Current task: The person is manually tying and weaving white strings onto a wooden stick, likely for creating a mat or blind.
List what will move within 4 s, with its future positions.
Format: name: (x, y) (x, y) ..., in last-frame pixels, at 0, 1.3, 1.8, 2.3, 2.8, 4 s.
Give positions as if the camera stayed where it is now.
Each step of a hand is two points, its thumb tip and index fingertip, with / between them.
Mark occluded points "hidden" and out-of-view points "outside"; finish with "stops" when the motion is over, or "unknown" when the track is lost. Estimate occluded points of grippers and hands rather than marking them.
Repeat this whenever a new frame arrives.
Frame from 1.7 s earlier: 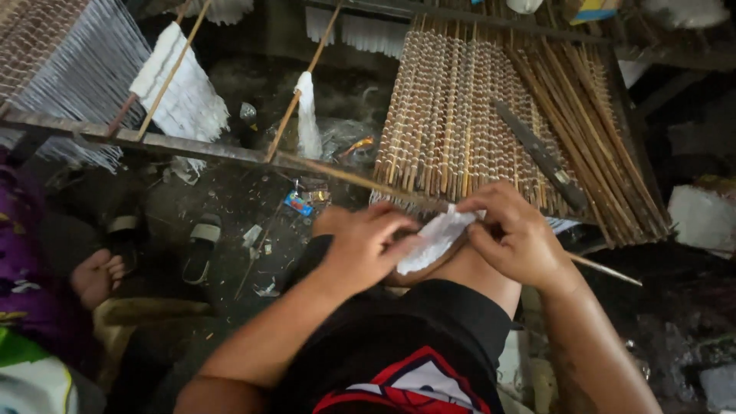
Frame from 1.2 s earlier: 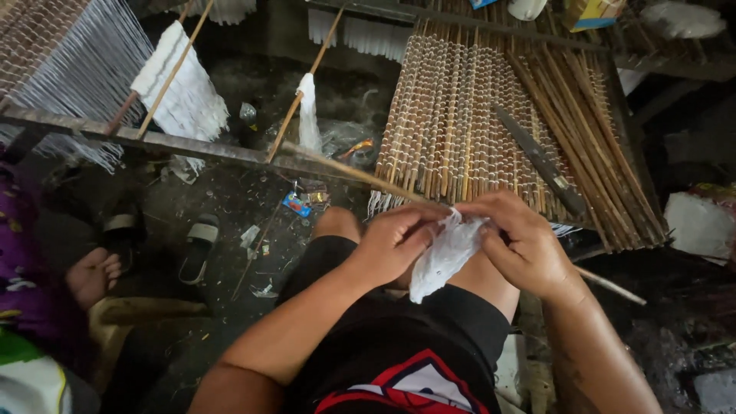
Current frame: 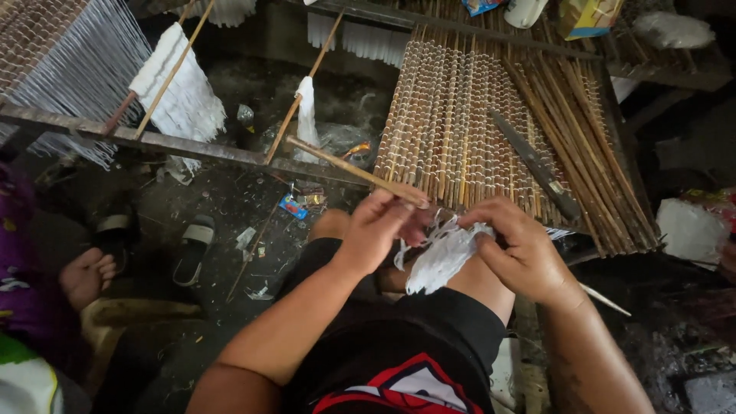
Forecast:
left hand: (412, 204)/(424, 198) (444, 216)/(440, 211) (429, 215)/(428, 216) (427, 215)/(430, 207) (427, 207)/(428, 206) (435, 212)/(445, 217)
right hand: (480, 234)/(462, 223) (471, 224)/(452, 200) (460, 227)/(459, 219) (467, 224)/(460, 209) (465, 223)/(457, 208) (469, 226)/(454, 211)

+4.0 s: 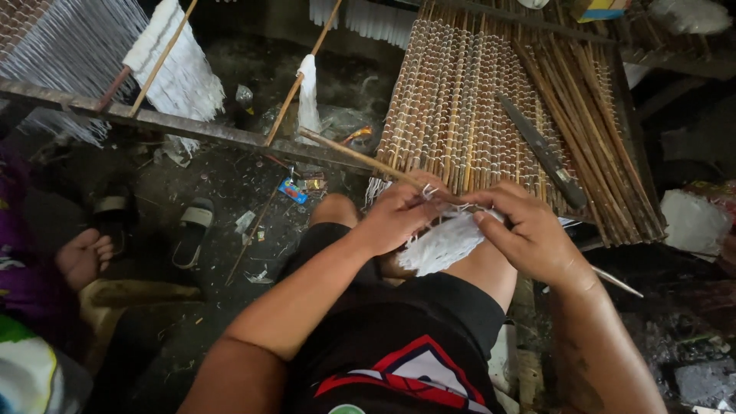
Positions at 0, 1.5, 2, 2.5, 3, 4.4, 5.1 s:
wooden stick: (466, 206) (438, 182) (451, 195) (462, 191) (467, 203) (456, 176) (442, 194)
bundle of white strings: (446, 243) (424, 229) (429, 236) (429, 223) (441, 254) (435, 223) (431, 227)
left hand: (443, 199)/(452, 204) (374, 169)/(377, 183) (340, 154)/(346, 155) (337, 153)/(343, 157) (383, 164)/(354, 166) (385, 169)/(412, 147) (377, 166)/(420, 172)
right hand: (477, 214)/(463, 198) (451, 197)/(437, 174) (466, 209)/(464, 191) (468, 207)/(473, 192) (474, 213)/(470, 193) (458, 188)/(444, 162) (449, 204)/(437, 182)

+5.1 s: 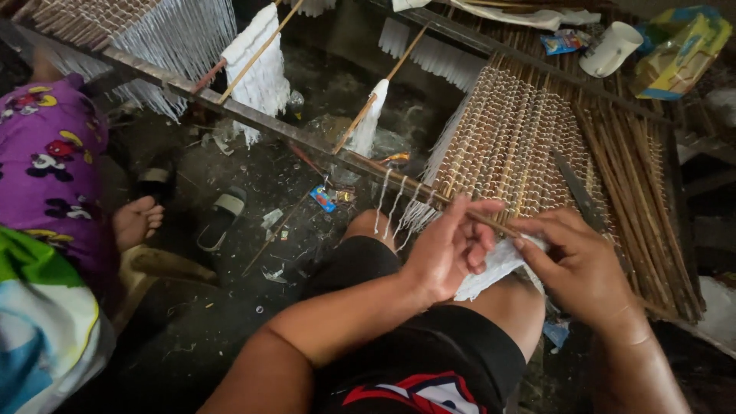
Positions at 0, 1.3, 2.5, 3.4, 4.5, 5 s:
wooden stick: (517, 235) (481, 217) (476, 220) (476, 222) (492, 211) (478, 207)
bundle of white strings: (497, 263) (493, 266) (491, 272) (488, 276) (501, 271) (488, 270)
left hand: (462, 197)/(501, 210) (482, 240)/(492, 240) (503, 252)/(507, 246) (478, 234)/(480, 228) (469, 219)/(477, 204) (453, 202)/(449, 209)
right hand: (519, 245)/(511, 222) (535, 254)/(512, 218) (529, 255)/(508, 220) (523, 257)/(518, 250) (543, 250)/(532, 223) (529, 247)/(513, 221)

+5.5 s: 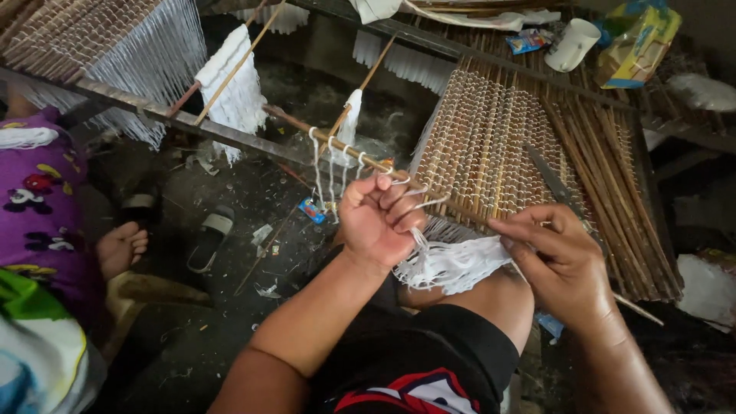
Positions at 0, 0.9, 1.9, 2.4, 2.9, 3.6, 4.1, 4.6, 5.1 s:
wooden stick: (458, 208) (499, 191) (456, 211) (417, 206) (425, 189) (426, 192) (418, 196) (426, 186) (423, 181)
bundle of white strings: (458, 262) (489, 257) (477, 258) (479, 272) (476, 260) (482, 271) (471, 271) (481, 264) (492, 263)
left hand: (381, 185)/(378, 192) (390, 210)/(386, 226) (456, 203)/(478, 211) (497, 249)/(502, 241) (462, 226)/(468, 217) (493, 254)/(492, 244) (475, 235)/(482, 231) (461, 228)/(476, 231) (451, 211)/(462, 216)
right hand: (508, 240)/(498, 219) (553, 220)/(541, 198) (511, 241)/(500, 225) (512, 248)/(500, 217) (517, 243)/(500, 216) (504, 246)/(495, 222) (508, 249)/(510, 243) (522, 246)/(504, 213) (526, 240)/(524, 232)

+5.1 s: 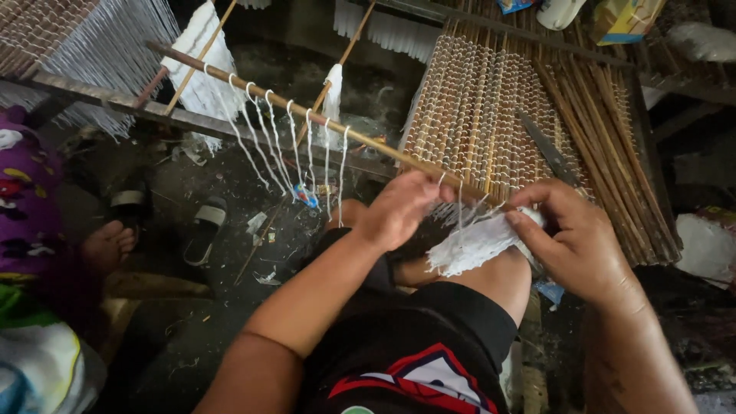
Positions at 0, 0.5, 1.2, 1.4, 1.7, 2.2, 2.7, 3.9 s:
wooden stick: (405, 159) (387, 149) (421, 163) (424, 165) (444, 161) (468, 140) (446, 173) (397, 180)
bundle of white strings: (481, 240) (458, 244) (463, 238) (462, 236) (476, 236) (512, 222) (486, 236) (484, 254)
left hand: (435, 189)/(448, 193) (422, 180)/(416, 185) (369, 156)/(364, 160) (371, 160)/(363, 164) (371, 171)/(369, 185) (359, 216)/(360, 223) (473, 186)/(495, 180) (502, 234)/(508, 223)
right hand: (516, 214)/(513, 206) (501, 213)/(485, 187) (512, 217)/(507, 194) (514, 212)/(509, 191) (527, 207)/(528, 186) (557, 185)/(555, 163) (523, 213)/(510, 186) (535, 232)/(516, 210)

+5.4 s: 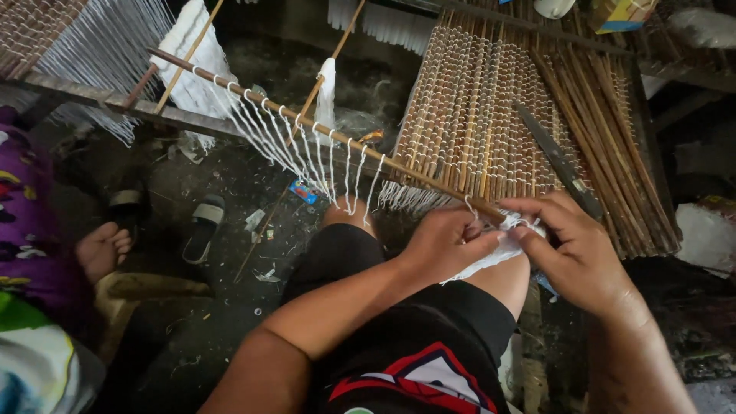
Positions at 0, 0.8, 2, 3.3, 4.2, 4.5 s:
wooden stick: (400, 168) (401, 161) (393, 169) (399, 162) (367, 143) (372, 147)
bundle of white strings: (492, 251) (490, 249) (478, 253) (489, 253) (472, 247) (463, 244)
left hand: (496, 236)/(459, 242) (475, 227)/(482, 227) (464, 221)/(473, 218) (463, 219)/(473, 213) (429, 187)/(423, 198) (407, 178)/(397, 184)
right hand: (518, 232)/(505, 203) (526, 221)/(520, 211) (524, 232)/(500, 216) (534, 230)/(513, 209) (513, 223)/(490, 196) (507, 222)/(499, 195)

